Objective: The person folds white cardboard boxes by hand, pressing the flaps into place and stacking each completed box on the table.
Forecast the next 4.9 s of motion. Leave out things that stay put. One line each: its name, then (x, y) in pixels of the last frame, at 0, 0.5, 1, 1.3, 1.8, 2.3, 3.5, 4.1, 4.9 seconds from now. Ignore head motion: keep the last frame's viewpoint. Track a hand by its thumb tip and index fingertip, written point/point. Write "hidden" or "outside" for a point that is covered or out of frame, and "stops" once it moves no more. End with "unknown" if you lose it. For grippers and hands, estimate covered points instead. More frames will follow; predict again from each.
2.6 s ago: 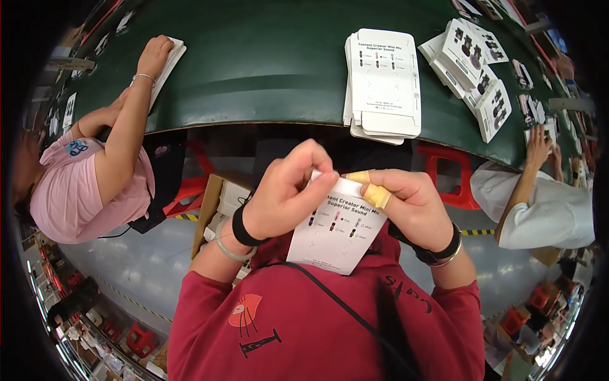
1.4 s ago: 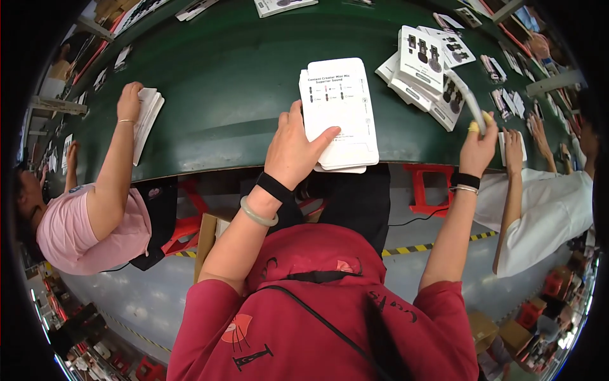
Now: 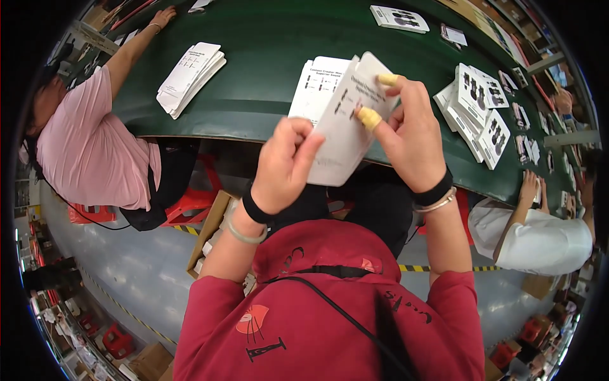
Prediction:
white cardboard microphone box: (348, 120) (352, 205) (346, 223) (342, 224) (346, 237) (348, 244) (359, 246) (436, 126) (405, 76)
white cardboard microphone box: (316, 93) (316, 93) (316, 93) (316, 93) (316, 93) (316, 93) (316, 93) (316, 93) (331, 103)
left hand: (313, 136)/(305, 133) (334, 247)/(377, 208) (329, 252)/(346, 229) (326, 214)/(329, 190) (329, 221)/(329, 192) (335, 211)/(339, 197) (349, 224)/(336, 221) (329, 117)/(314, 98) (309, 105)/(292, 93)
right hand: (376, 107)/(383, 83) (373, 195)/(388, 187) (374, 224)/(377, 210) (378, 219)/(377, 197) (380, 212)/(366, 190) (375, 225)/(364, 209) (378, 237)/(376, 227) (464, 152)/(468, 140) (414, 100)/(412, 84)

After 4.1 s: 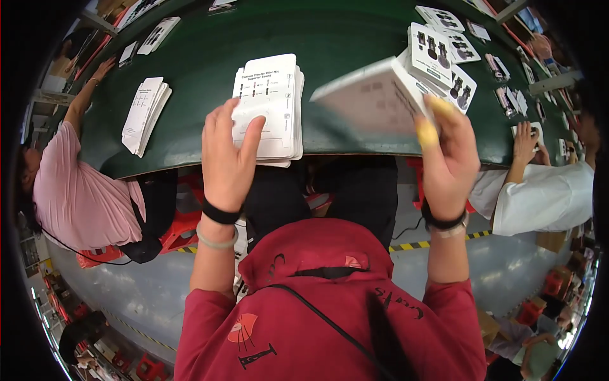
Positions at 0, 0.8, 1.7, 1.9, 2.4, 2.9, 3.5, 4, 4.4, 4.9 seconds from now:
white cardboard microphone box: (376, 100) (345, 53) (344, 60) stops
white cardboard microphone box: (268, 105) (271, 106) (280, 199) (281, 208) (292, 228) (295, 237) (289, 245) (293, 248) (287, 248) (360, 85)
left hand: (261, 124)/(243, 109) (250, 114)/(233, 106) (269, 237)/(311, 185) (269, 247)/(305, 199) (277, 237)/(282, 210) (274, 234)/(262, 196) (275, 221)/(271, 191) (289, 207)/(285, 206) (282, 210)/(272, 214) (245, 128)/(232, 119)
right hand: (418, 122)/(421, 106) (359, 76)/(353, 59) (294, 184)/(311, 172) (312, 201)/(324, 187) (317, 221)/(321, 208) (324, 198)/(304, 179) (314, 222)/(299, 203) (322, 217)/(306, 208) (319, 223)/(316, 215) (406, 104)/(406, 73)

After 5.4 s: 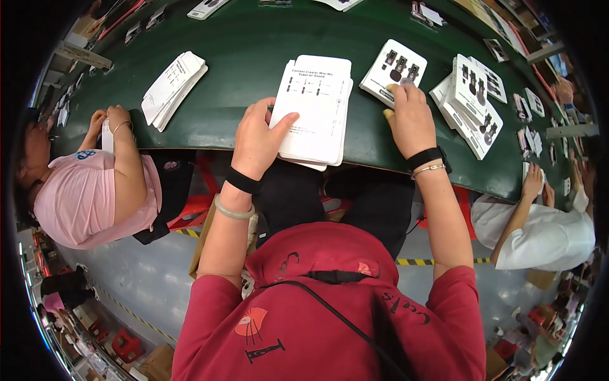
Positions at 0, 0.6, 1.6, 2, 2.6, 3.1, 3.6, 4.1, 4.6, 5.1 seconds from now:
white cardboard microphone box: (314, 108) (342, 135) (331, 224) (343, 222) (340, 230) (333, 246) (333, 237) (334, 244) (333, 248) (407, 119)
left hand: (293, 114)/(275, 102) (307, 152)/(303, 141) (318, 256)/(337, 227) (326, 227)/(324, 194) (318, 228)/(320, 199) (321, 226)/(314, 194) (326, 197)/(332, 190) (323, 207)/(318, 208) (321, 212)/(310, 217) (307, 145)/(291, 128)
right hand: (396, 107)/(396, 86) (380, 125)/(386, 103) (360, 228)/(366, 214) (369, 230)/(371, 218) (380, 212)/(362, 193) (368, 238)/(353, 225) (361, 218)/(349, 198) (360, 213)/(349, 203) (360, 224)/(355, 210) (452, 155)/(455, 123)

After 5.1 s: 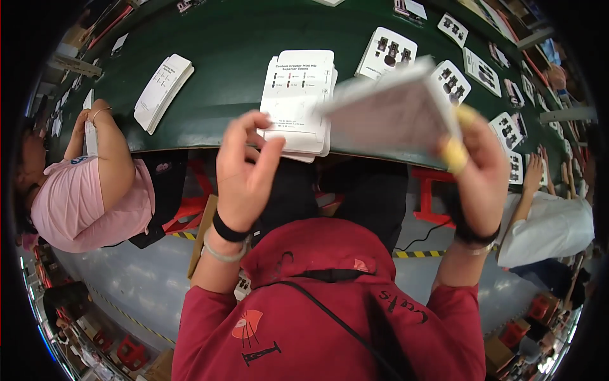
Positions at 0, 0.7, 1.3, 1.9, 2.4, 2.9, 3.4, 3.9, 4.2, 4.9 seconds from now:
white cardboard microphone box: (390, 110) (462, 83) (462, 83) (462, 83) (462, 83) (462, 83) (462, 83) (462, 83) (462, 83) hidden
white cardboard microphone box: (298, 100) (284, 84) (329, 189) (325, 229) (331, 237) (330, 253) (331, 254) (333, 255) (397, 161) (463, 86)
left hand: (286, 142)/(271, 125) (253, 95)/(251, 94) (304, 240)/(327, 189) (312, 256)/(331, 227) (305, 228)/(302, 196) (308, 234)/(302, 202) (312, 217)/(316, 207) (320, 223)/(311, 218) (298, 153)/(281, 134) (266, 102)/(258, 97)
right hand: (439, 144)/(441, 110) (432, 108)/(434, 90) (358, 189)/(369, 173) (355, 227)/(360, 214) (375, 212)/(360, 187) (357, 240)/(340, 218) (353, 236)/(339, 220) (357, 246)/(359, 235) (447, 175)/(450, 152) (438, 112)/(438, 95)

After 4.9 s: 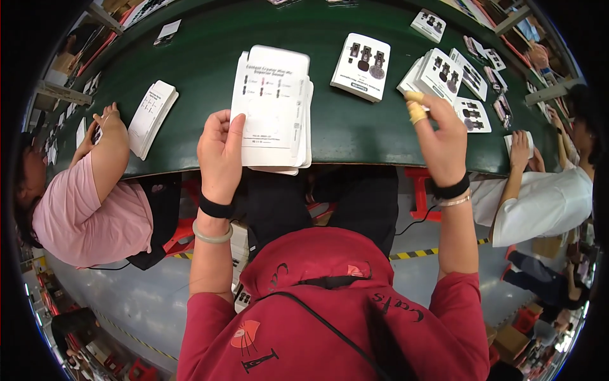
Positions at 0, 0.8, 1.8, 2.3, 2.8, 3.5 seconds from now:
white cardboard microphone box: (271, 105) (316, 229) (326, 249) (317, 262) (315, 263) (392, 142)
left hand: (249, 119)/(242, 115) (305, 268)/(338, 222) (297, 248)/(286, 208) (296, 243)/(291, 213) (301, 221)/(297, 220) (268, 153)/(262, 142)
right hand: (417, 109)/(415, 93) (342, 231)/(354, 213) (356, 215)/(333, 194) (336, 250)/(318, 228) (335, 235)/(319, 220) (446, 152)/(447, 139)

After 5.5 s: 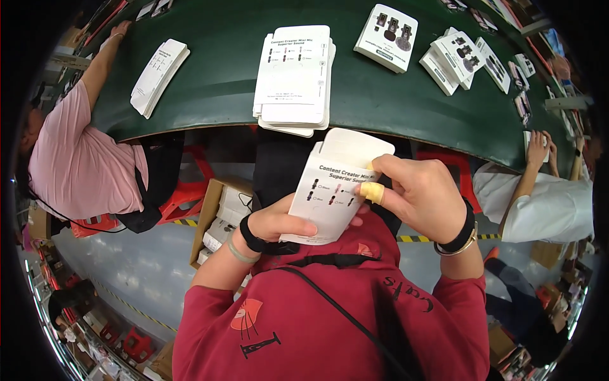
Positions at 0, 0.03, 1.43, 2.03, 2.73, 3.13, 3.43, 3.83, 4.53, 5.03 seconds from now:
white cardboard microphone box: (335, 190) (333, 190) (327, 216) (328, 217) (395, 141) (436, 108) (458, 108) (481, 84) stops
white cardboard microphone box: (294, 74) (294, 74) (294, 74) (294, 74) (294, 74) (290, 74) (272, 67) (325, 96) (334, 185) (329, 201)
left hand: (318, 231)/(358, 191) (315, 231)/(356, 191) (314, 196)/(303, 160) (324, 175)/(324, 171) (289, 106)/(271, 88) (270, 85)/(253, 75) (243, 73)/(243, 74) (279, 108)/(282, 105) (317, 223)/(356, 184) (311, 234)/(330, 205)
right hand: (367, 194)/(380, 179) (368, 196)/(380, 182) (362, 202)/(346, 181) (362, 192)/(348, 179) (435, 167)/(440, 139) (436, 147)/(439, 127) (473, 144)/(483, 123) (456, 114)/(462, 96) (354, 172)/(369, 163) (359, 204)/(366, 190)

